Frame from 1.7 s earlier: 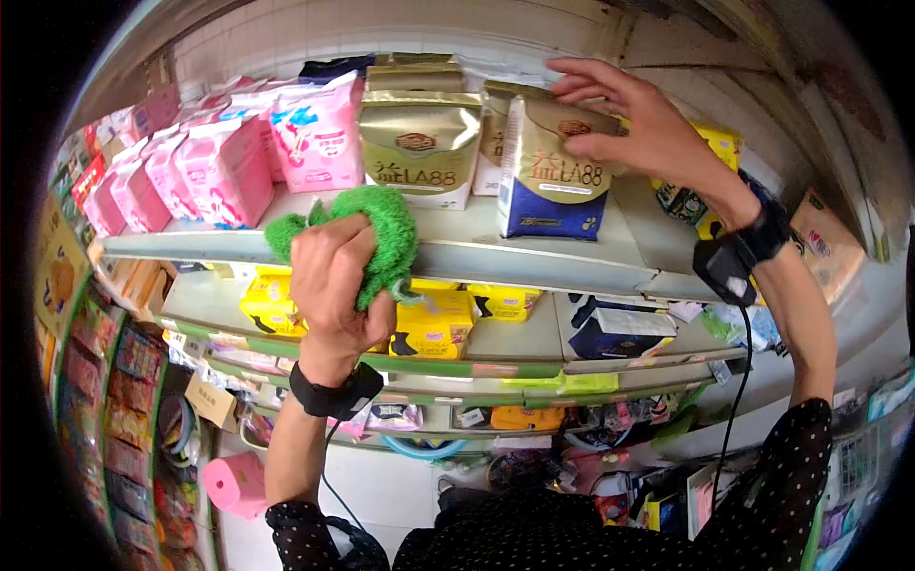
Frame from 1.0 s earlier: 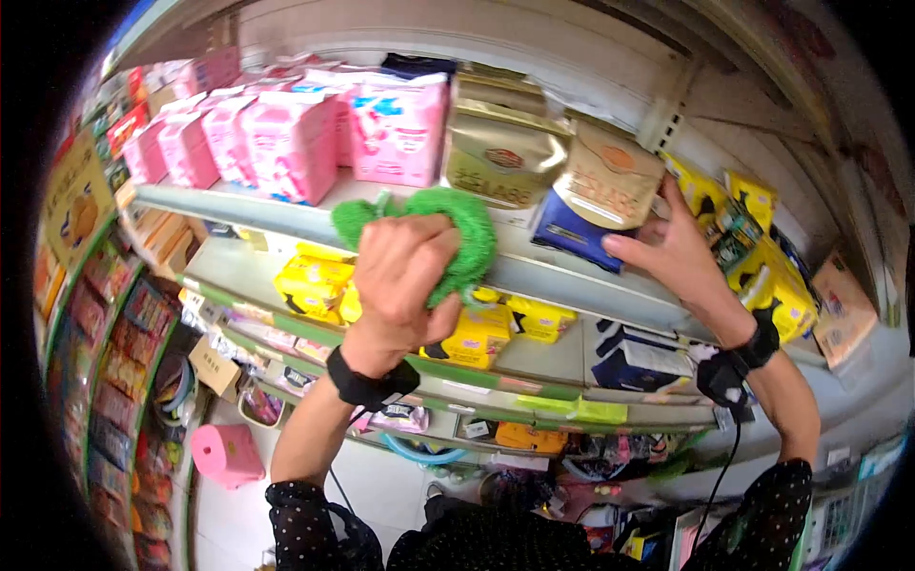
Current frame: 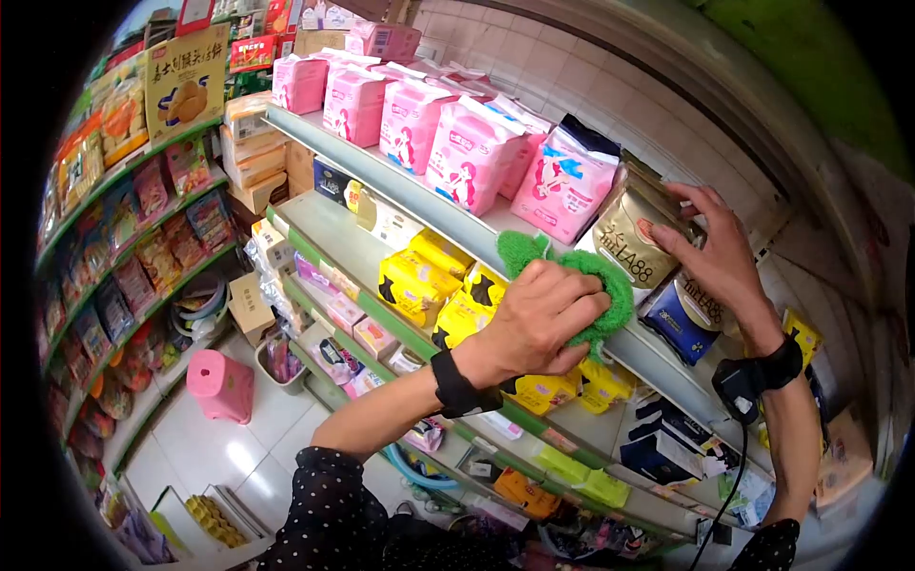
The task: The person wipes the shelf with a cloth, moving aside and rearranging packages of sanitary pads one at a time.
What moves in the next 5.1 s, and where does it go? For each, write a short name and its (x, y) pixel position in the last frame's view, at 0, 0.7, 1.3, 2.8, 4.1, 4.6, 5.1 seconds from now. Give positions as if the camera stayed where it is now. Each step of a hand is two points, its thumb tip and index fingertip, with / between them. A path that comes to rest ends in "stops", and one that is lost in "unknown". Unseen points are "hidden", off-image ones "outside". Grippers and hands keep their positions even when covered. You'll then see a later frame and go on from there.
green cloth: (589, 290) (652, 395) (707, 425) (594, 356) (527, 292) (521, 282) (516, 272)
pink pad package: (383, 41) (383, 41) (383, 41) (383, 41) (383, 41) (391, 38) (418, 49)
left hand: (578, 339)/(602, 304) (618, 430)/(654, 392) (520, 247)/(505, 202) (289, 85)/(271, 62) (290, 45)/(296, 36) (381, 33)/(387, 24) (405, 38)/(424, 32)
right hand: (657, 230)/(671, 190) (708, 450)/(729, 364) (737, 412)/(752, 378) (646, 306)/(672, 292) (575, 249)/(605, 241) (569, 243)/(598, 241) (556, 233)/(592, 239)

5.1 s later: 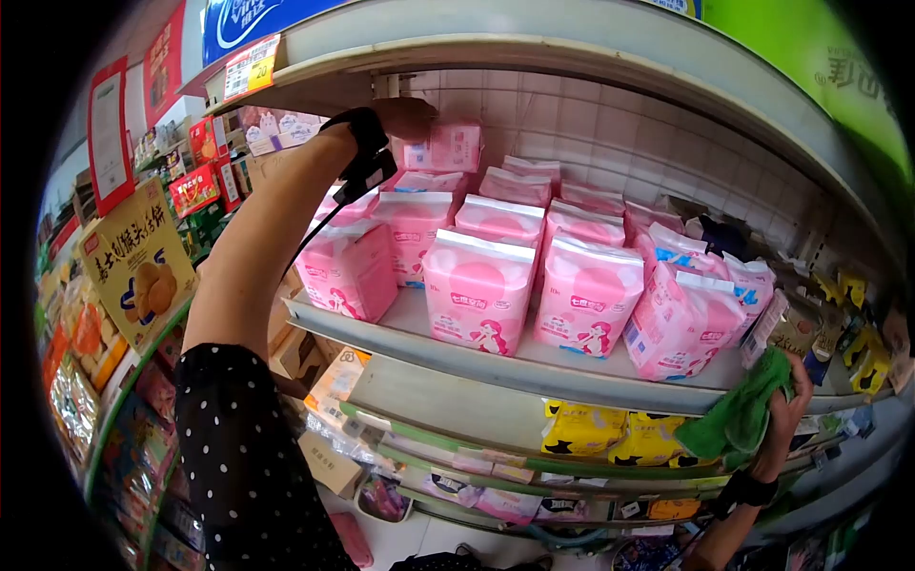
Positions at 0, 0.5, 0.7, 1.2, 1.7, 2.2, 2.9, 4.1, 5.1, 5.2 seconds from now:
pink pad package: (440, 147) (444, 149) (444, 149) (444, 149) (449, 147) (457, 121) (354, 246) (388, 272) (404, 275) (403, 272)
left hand: (422, 137)/(437, 120) (400, 117)/(436, 90) (379, 131)/(410, 99) (399, 147)/(413, 112) (417, 164)/(431, 119) (438, 123)/(438, 95) (341, 202)/(360, 207) (369, 310)/(398, 236) (382, 288)/(428, 210) (375, 286)/(428, 219)

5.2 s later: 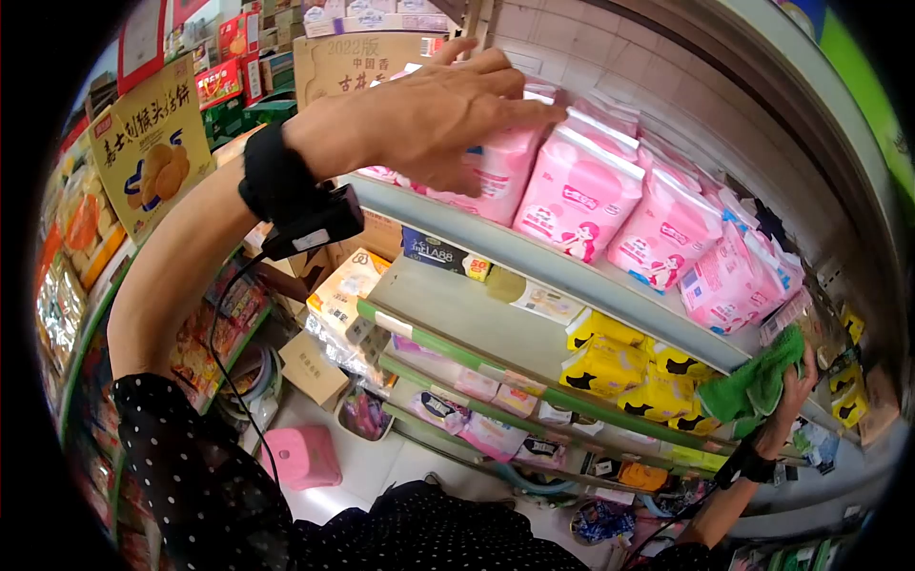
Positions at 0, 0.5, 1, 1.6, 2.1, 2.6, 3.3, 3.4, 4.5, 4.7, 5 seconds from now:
pink pad package: (497, 160) (481, 95) (498, 129) (489, 161) (488, 160) (479, 157) (494, 160) (492, 162) (584, 164) stops
pink pad package: (418, 141) (418, 141) (418, 141) (418, 141) (418, 141) (418, 141) (402, 140) (398, 142) (389, 131) (431, 130) (431, 130)
left hand: (469, 165)/(554, 110) (431, 114)/(489, 14) (471, 167)/(441, 100) (472, 181)/(513, 115) (472, 186)/(531, 131) (403, 63)/(383, 47) (379, 47)/(427, 85) (367, 51)/(421, 86) (394, 50)/(411, 54) (541, 142)/(538, 84) (700, 256)/(750, 203)

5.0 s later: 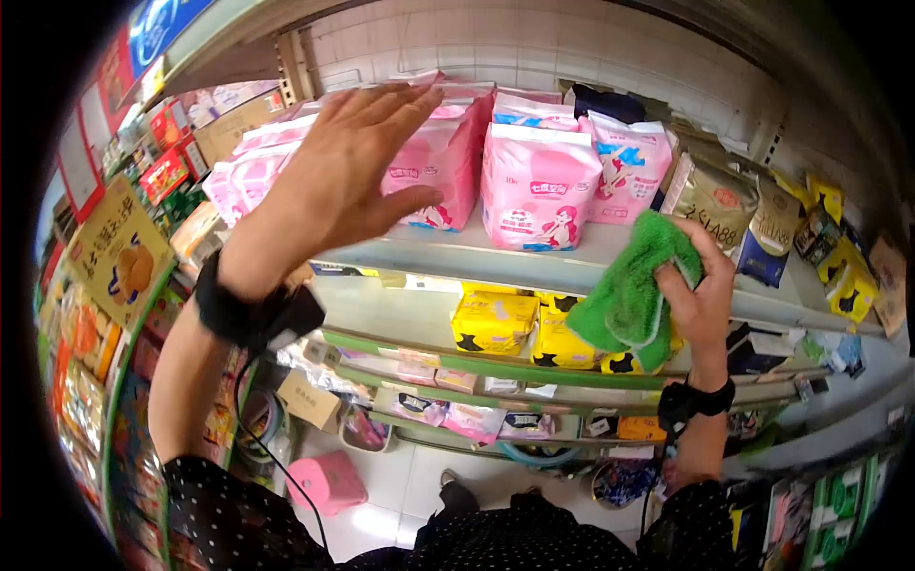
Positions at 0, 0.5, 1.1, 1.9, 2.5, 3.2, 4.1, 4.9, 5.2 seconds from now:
green cloth: (636, 293) (647, 303) (633, 298) (626, 299) (639, 306) (689, 314) (679, 295) (805, 309) (805, 309)
gold and white pad package: (711, 203) (711, 203) (711, 203) (711, 203) (711, 203) (711, 203) (711, 203) (709, 222) (703, 214)
pink pad package: (433, 171) (432, 189) (425, 188) (427, 190) (433, 184) stops
left hand: (419, 179)/(442, 97) (429, 208)/(436, 131) (432, 133)/(457, 97) (439, 231)/(476, 109) (546, 167)/(563, 35) (596, 180)/(622, 73) (616, 123)/(611, 108) (701, 242)/(742, 173) (708, 241)/(746, 181)
right hand: (662, 261)/(663, 223) (660, 262)/(660, 228) (657, 258)/(656, 223) (660, 261)/(658, 222) (656, 262)/(656, 227) (667, 275)/(670, 237) (659, 279)/(667, 234) (817, 269)/(805, 242) (796, 270)/(781, 249)

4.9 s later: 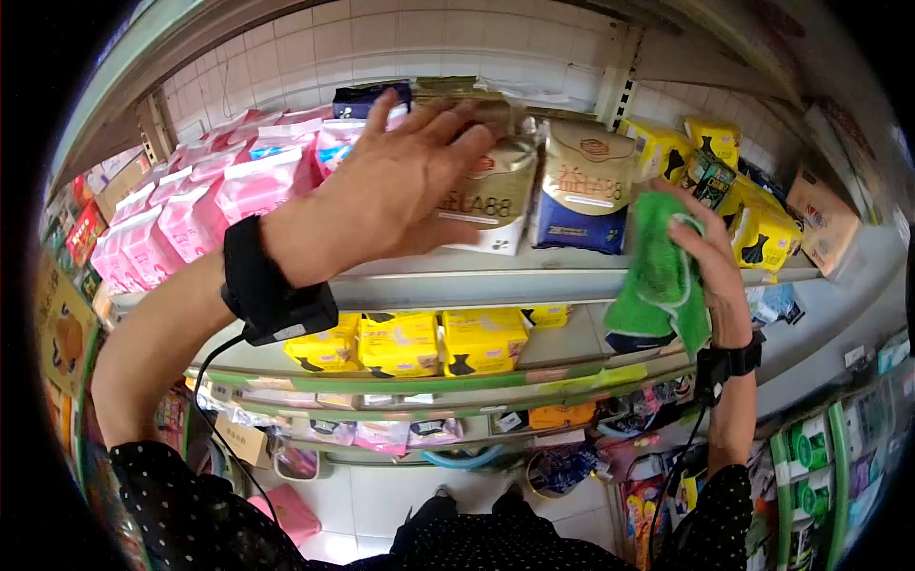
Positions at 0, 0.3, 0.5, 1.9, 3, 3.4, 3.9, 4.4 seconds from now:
green cloth: (661, 274) (667, 275) (673, 281) (701, 243) stops
gold and blue pad package: (583, 187) (583, 187) (583, 187) (576, 186) (652, 112) (660, 110) (637, 129) (638, 126)
gold and white pad package: (490, 196) (484, 189) (482, 193) (443, 173) (474, 210) (470, 239) (459, 250) (431, 211)
left hand: (461, 224)/(497, 125) (474, 220)/(501, 133) (480, 233)/(496, 135) (453, 205)/(420, 125) (436, 244)/(447, 170) (439, 264)/(439, 207) (430, 260)/(399, 219) (396, 225)/(386, 165)
right hand: (669, 221)/(656, 190) (636, 228)/(628, 205) (633, 236)/(619, 222) (608, 203)/(598, 172) (684, 143)/(677, 114) (679, 133)/(676, 111) (647, 144)/(645, 126) (649, 144)/(646, 126)

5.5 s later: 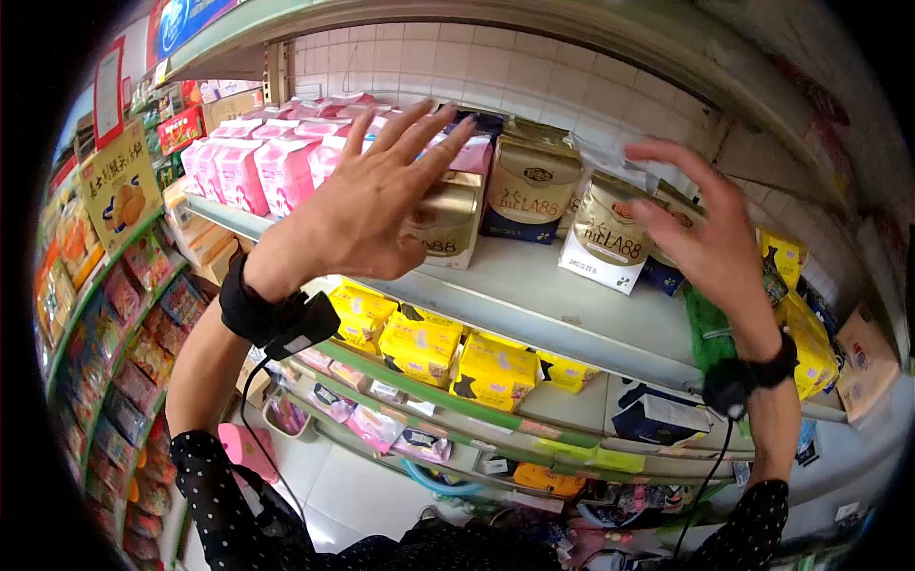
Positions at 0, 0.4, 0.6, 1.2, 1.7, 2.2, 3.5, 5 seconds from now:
gold and blue pad package: (672, 236) (672, 236) (672, 236) (672, 236) (672, 236) hidden (686, 183) hidden
gold and blue pad package: (530, 188) (519, 190) (529, 181) (658, 197) (701, 290) (689, 293) (689, 293) (629, 221)
gold and white pad package: (610, 233) (610, 233) (610, 233) (610, 233) (610, 233) (610, 234) (535, 213) (535, 213)
left hand: (405, 232)/(466, 120) (430, 235)/(460, 141) (427, 232)/(457, 146) (428, 227)/(458, 147) (420, 229)/(453, 147) (423, 231)/(457, 150) (422, 231)/(451, 150) (457, 242)/(483, 144)
right hand: (641, 209)/(639, 151) (532, 199)/(530, 138) (540, 184)/(540, 135) (695, 194)/(709, 136) (719, 266)/(726, 212) (622, 237)/(626, 185) (683, 172)/(685, 125) (645, 184)/(640, 160)

